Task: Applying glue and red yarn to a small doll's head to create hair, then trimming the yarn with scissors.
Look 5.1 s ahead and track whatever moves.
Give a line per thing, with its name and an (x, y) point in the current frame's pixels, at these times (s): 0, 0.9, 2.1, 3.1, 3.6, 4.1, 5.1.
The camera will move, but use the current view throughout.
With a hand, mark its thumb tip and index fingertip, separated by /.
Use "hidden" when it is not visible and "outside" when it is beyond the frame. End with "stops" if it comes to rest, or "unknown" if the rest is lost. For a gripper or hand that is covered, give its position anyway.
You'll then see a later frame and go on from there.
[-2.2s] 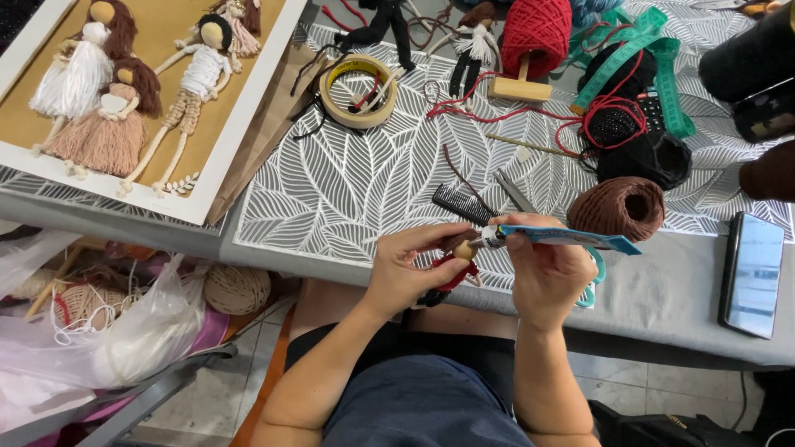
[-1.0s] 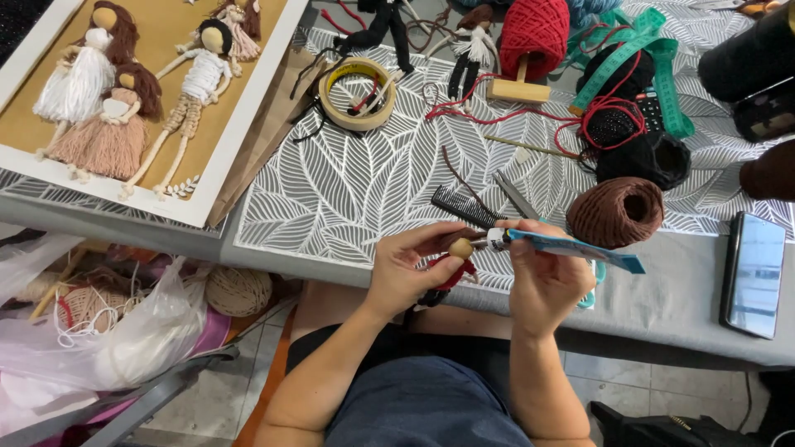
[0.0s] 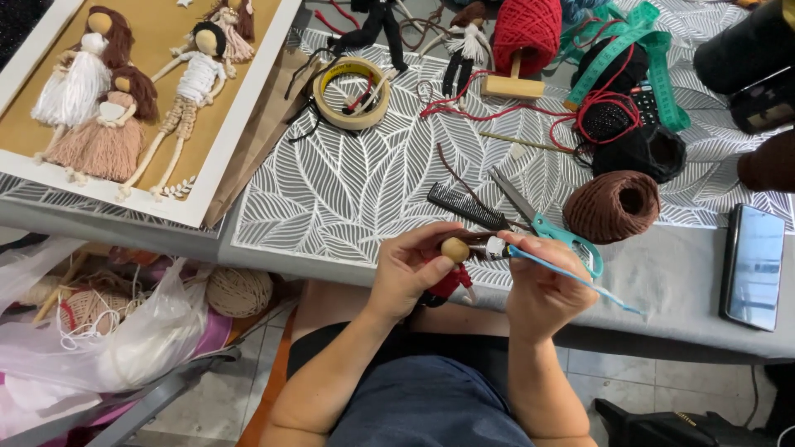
small red-shirted yarn doll: (450, 271) (453, 278) (455, 291) (451, 293) (454, 293) (457, 293) (422, 249)
blue glue tube: (560, 272) (572, 299) (583, 296) (569, 351) (572, 353) (573, 344) (496, 139)
left hand: (457, 260)/(457, 224) (462, 268)/(464, 230) (460, 276)/(468, 240) (456, 269)/(469, 238) (458, 268)/(472, 237) (460, 267)/(474, 237) (429, 233)/(423, 194)
right hand: (507, 250)/(521, 246) (505, 270)/(523, 272) (512, 272)/(528, 272) (503, 307)/(520, 297) (510, 302)/(521, 295) (513, 299)/(524, 292) (502, 161)/(518, 122)

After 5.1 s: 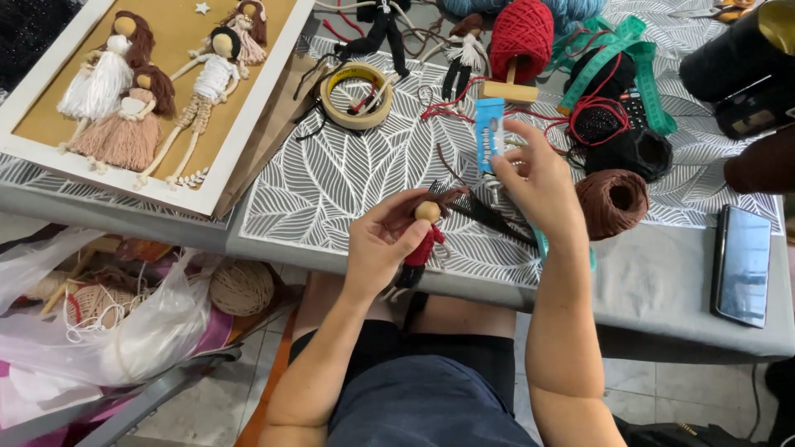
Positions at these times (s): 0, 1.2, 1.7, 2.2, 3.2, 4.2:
small red-shirted yarn doll: (420, 241) (434, 241) (435, 242) (439, 245) (444, 246) (455, 260)
blue glue tube: (491, 139) (458, 152) stops
left hand: (427, 225)/(421, 189) (452, 246)/(446, 208) (452, 244)/(446, 209) (461, 247)/(456, 219) (462, 247)/(453, 224) (460, 253)/(467, 226)
right hand: (497, 160)/(511, 123) (458, 216)/(458, 213) (476, 221)/(475, 219) (467, 224)/(465, 223) (468, 232)/(468, 228) (473, 238)/(479, 239)

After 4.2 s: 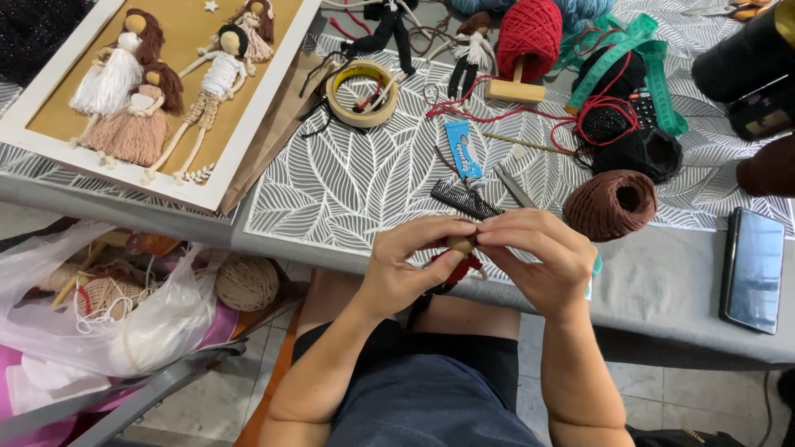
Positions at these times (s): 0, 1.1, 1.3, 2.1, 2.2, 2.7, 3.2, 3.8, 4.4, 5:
left hand: (462, 254)/(469, 227) (459, 254)/(465, 221) (460, 254)/(463, 222) (467, 265)/(463, 211) (466, 266)/(462, 213) (462, 264)/(460, 225) (466, 266)/(464, 228) (480, 270)/(474, 233) (478, 257)/(462, 228) (483, 253)/(454, 232)
right hand: (476, 239)/(482, 240) (477, 243)/(476, 255) (494, 242)/(498, 249) (484, 264)/(475, 245) (493, 270)/(479, 243) (492, 307)/(475, 254) (512, 295)/(503, 252) (492, 265)/(495, 250) (469, 255)/(503, 240) (477, 239)/(491, 238)

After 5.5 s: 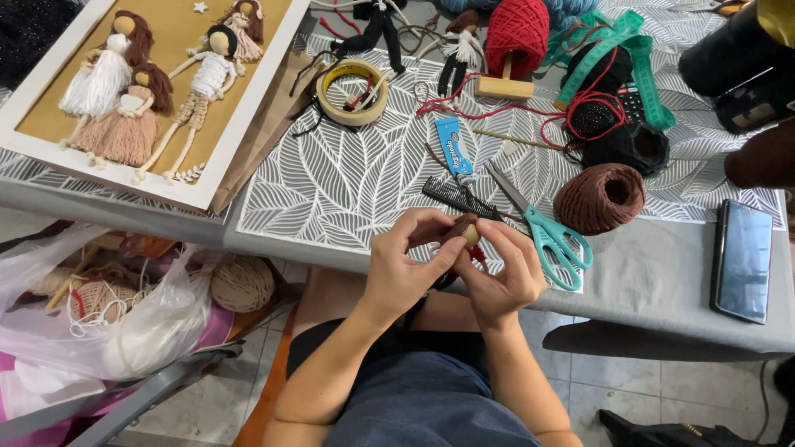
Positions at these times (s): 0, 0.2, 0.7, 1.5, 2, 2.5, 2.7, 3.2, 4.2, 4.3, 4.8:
small red-shirted yarn doll: (461, 246) (461, 249) (460, 249) (438, 258) (436, 258) (437, 257) (440, 256) (444, 261) (445, 265) stops
blue glue tube: (453, 148) (453, 148) (453, 148) (453, 148) (455, 145) (478, 117) (542, 160) (522, 166) (528, 188) (524, 189) (517, 199)
left hand: (469, 240)/(451, 222) (459, 231)/(459, 214) (465, 245)/(455, 205) (451, 245)/(446, 210) (453, 248)/(447, 207) (454, 250)/(448, 212) (458, 251)/(452, 214) (464, 259)/(457, 219) (469, 266)/(464, 225) stops
right hand: (464, 231)/(479, 223) (453, 234)/(482, 224) (455, 241)/(486, 226) (477, 189)/(486, 171) (466, 178)/(475, 169) (484, 158)/(493, 149) (519, 198)/(533, 186) (496, 206)/(512, 199) (487, 225)/(512, 217) (487, 226)/(512, 216) (488, 234)/(514, 224)

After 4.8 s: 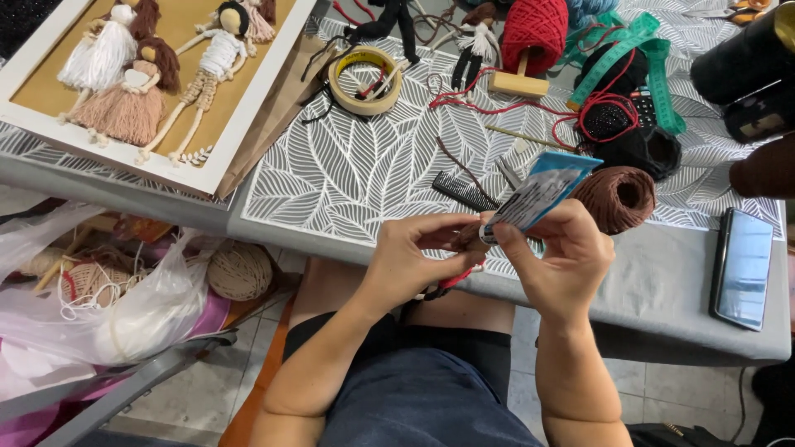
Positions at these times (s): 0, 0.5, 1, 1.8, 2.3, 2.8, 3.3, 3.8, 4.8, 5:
small red-shirted yarn doll: (457, 264) (457, 270) (459, 268) (464, 264) (467, 264) (467, 260) (462, 266) (460, 267) (457, 269) (461, 248)
blue glue tube: (540, 195) (514, 213) (533, 205) (604, 201) (583, 192) (572, 213) (563, 236) (541, 243) (516, 232) (648, 152)
right hand: (503, 229)/(529, 220) (489, 237)/(515, 228) (499, 233)/(524, 222) (544, 228)/(565, 221) (533, 226)/(555, 219) (503, 241)/(535, 235) (503, 252)/(536, 244) (491, 252)/(524, 245) (484, 245)/(514, 236) (578, 187)/(590, 177)

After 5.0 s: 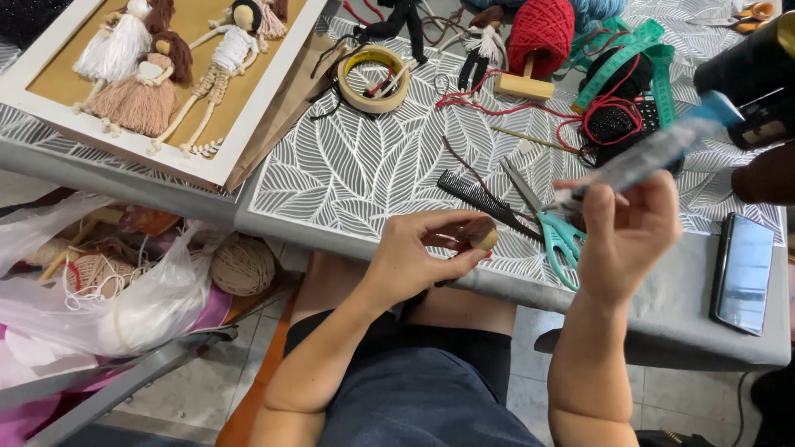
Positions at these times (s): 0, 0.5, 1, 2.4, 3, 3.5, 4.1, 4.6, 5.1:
blue glue tube: (650, 153) (490, 171) stops
left hand: (482, 256)/(484, 216) (479, 252)/(476, 207) (471, 256)/(460, 199) (471, 232)/(476, 226) (466, 232)/(465, 229) (470, 237)/(471, 235) (470, 243)/(479, 239) (476, 243)/(485, 226) (476, 238)/(474, 214)
right hand: (580, 187)/(592, 178) (498, 217)/(498, 185) (475, 244)/(498, 205) (472, 245)/(496, 209) (472, 243)/(496, 208) (476, 245)/(499, 210) (479, 250)/(500, 215) (472, 252)/(492, 216) (466, 245)/(494, 212)

